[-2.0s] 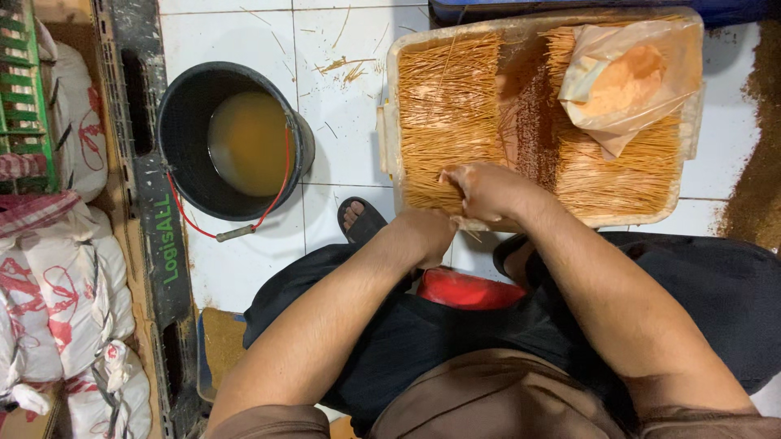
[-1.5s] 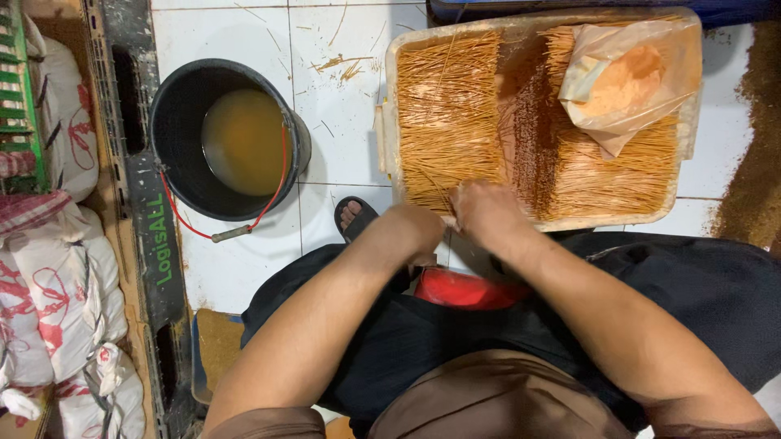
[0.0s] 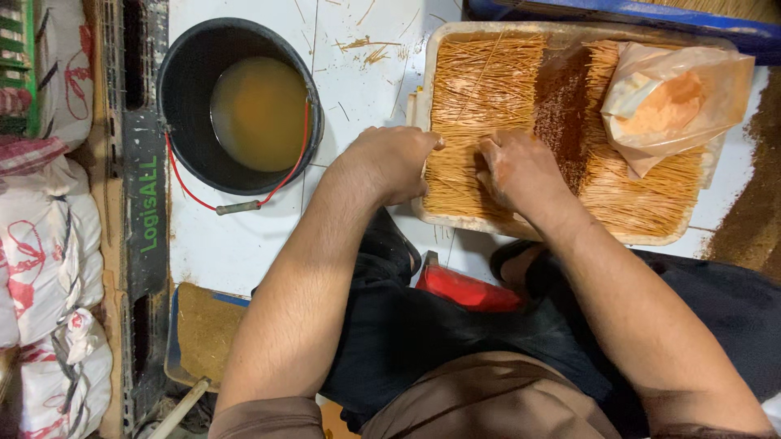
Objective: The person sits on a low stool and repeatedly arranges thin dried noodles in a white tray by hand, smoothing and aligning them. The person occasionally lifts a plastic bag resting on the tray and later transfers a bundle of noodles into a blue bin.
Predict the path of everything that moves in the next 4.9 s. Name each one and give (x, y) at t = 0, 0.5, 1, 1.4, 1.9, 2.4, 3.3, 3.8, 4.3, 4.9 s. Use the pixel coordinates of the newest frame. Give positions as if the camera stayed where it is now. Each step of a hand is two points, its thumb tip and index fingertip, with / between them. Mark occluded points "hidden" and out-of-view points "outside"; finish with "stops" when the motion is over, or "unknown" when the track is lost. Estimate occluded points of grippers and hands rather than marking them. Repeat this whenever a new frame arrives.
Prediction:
left hand: (420, 195)/(435, 146) (415, 180)/(430, 146) (413, 178)/(433, 151) (413, 177)/(430, 151) (415, 174)/(433, 148) (417, 177)/(431, 147) stops
right hand: (479, 175)/(483, 145) (472, 179)/(479, 139) (467, 184)/(478, 144) (474, 187)/(479, 147) (476, 170)/(468, 135) (481, 193)/(470, 140) (466, 188)/(480, 180) (480, 161)/(481, 136) (475, 152)/(475, 132) (549, 125)/(538, 122)

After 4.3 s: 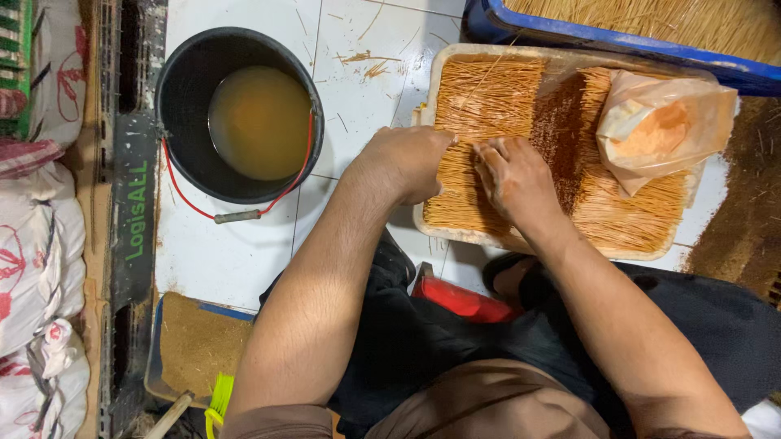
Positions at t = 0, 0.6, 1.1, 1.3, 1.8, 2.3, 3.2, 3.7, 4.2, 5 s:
left hand: (430, 188)/(440, 155) (430, 186)/(443, 151) (434, 188)/(439, 149) (434, 189)/(441, 145) (433, 188)/(441, 145) (431, 190)/(443, 135) stops
right hand: (481, 164)/(480, 145) (550, 141)/(537, 137) (561, 130)/(532, 137) (548, 149)/(509, 158) (554, 144)/(535, 139) (480, 163)/(478, 155) (483, 192)/(474, 165) (479, 213)/(468, 178) (468, 225)/(462, 176) (478, 177)/(468, 157)

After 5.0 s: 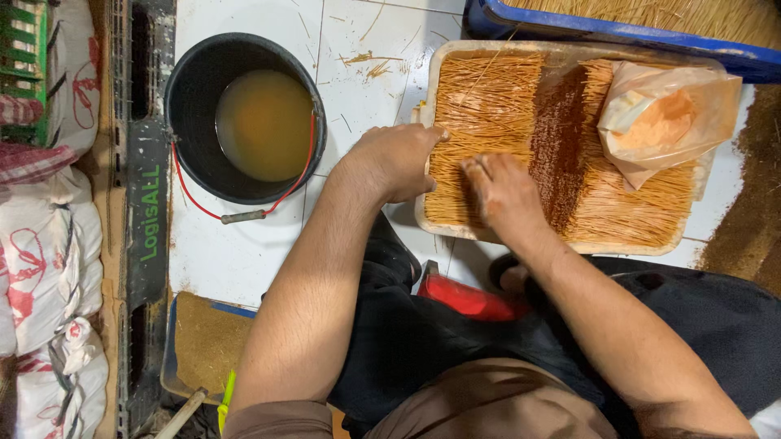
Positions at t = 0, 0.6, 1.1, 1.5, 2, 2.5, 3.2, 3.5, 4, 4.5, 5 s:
right hand: (476, 174)/(466, 154) (443, 201)/(445, 168) (466, 137)/(484, 89) (472, 143)/(485, 100) (479, 157)/(487, 104) (485, 179)/(477, 139) (493, 160)/(483, 120) (501, 145)/(483, 108) (486, 137)/(483, 127) (488, 157)/(479, 147) (487, 133)/(491, 108)

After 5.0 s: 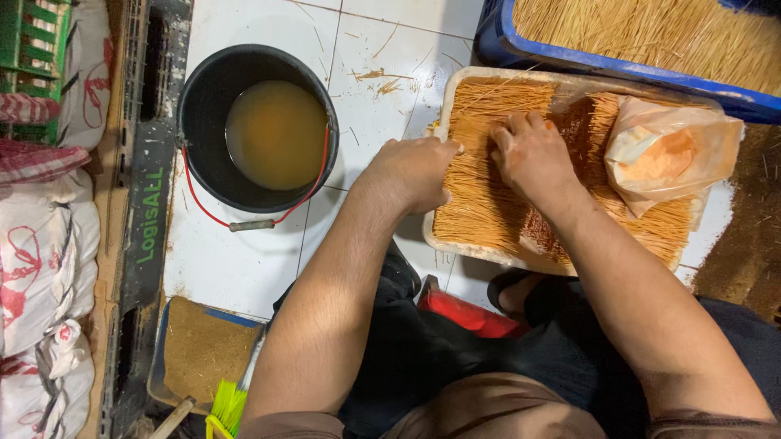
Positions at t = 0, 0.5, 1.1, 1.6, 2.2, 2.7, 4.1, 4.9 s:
right hand: (495, 154)/(500, 130) (486, 141)/(491, 130) (497, 116)/(502, 107) (498, 124)/(498, 110) (491, 143)/(502, 85) (501, 149)/(503, 92) (509, 151)/(504, 92) (506, 138)/(506, 130)

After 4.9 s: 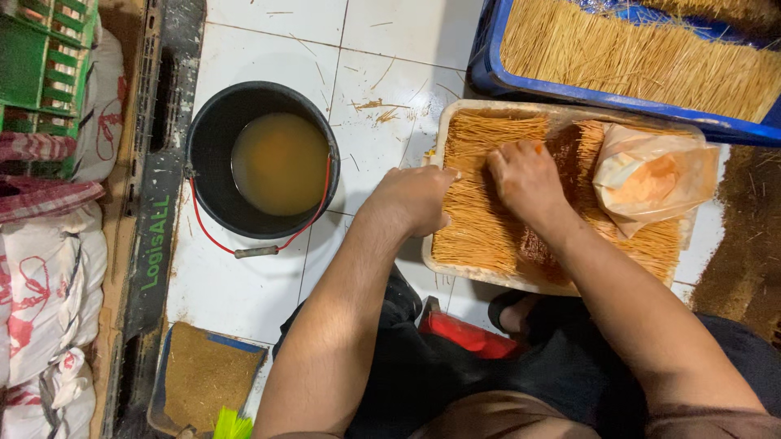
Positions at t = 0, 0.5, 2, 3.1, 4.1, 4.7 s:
right hand: (496, 163)/(496, 156) (488, 163)/(489, 143) (556, 115)/(539, 131) (560, 173)/(528, 178) (438, 214)/(453, 176) (456, 176)/(483, 132)

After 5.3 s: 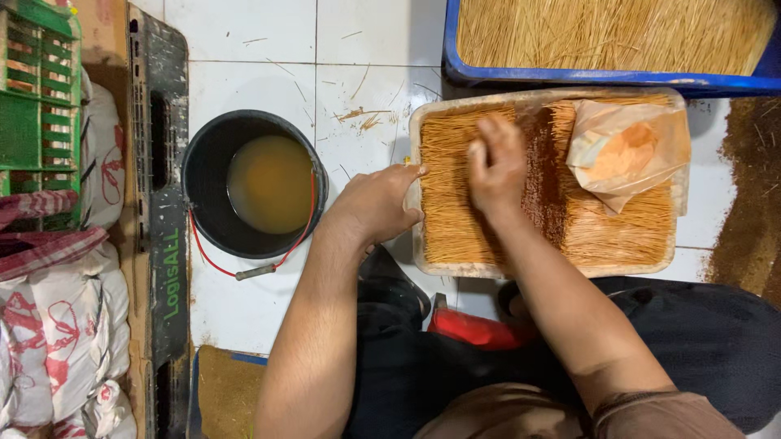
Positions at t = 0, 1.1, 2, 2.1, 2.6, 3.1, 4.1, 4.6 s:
right hand: (478, 143)/(484, 123) (518, 123)/(505, 134) (518, 192)/(505, 201) (514, 196)/(506, 202) (432, 214)/(442, 170) (430, 161)/(448, 117) (504, 110)/(492, 114) (520, 97)/(514, 116)

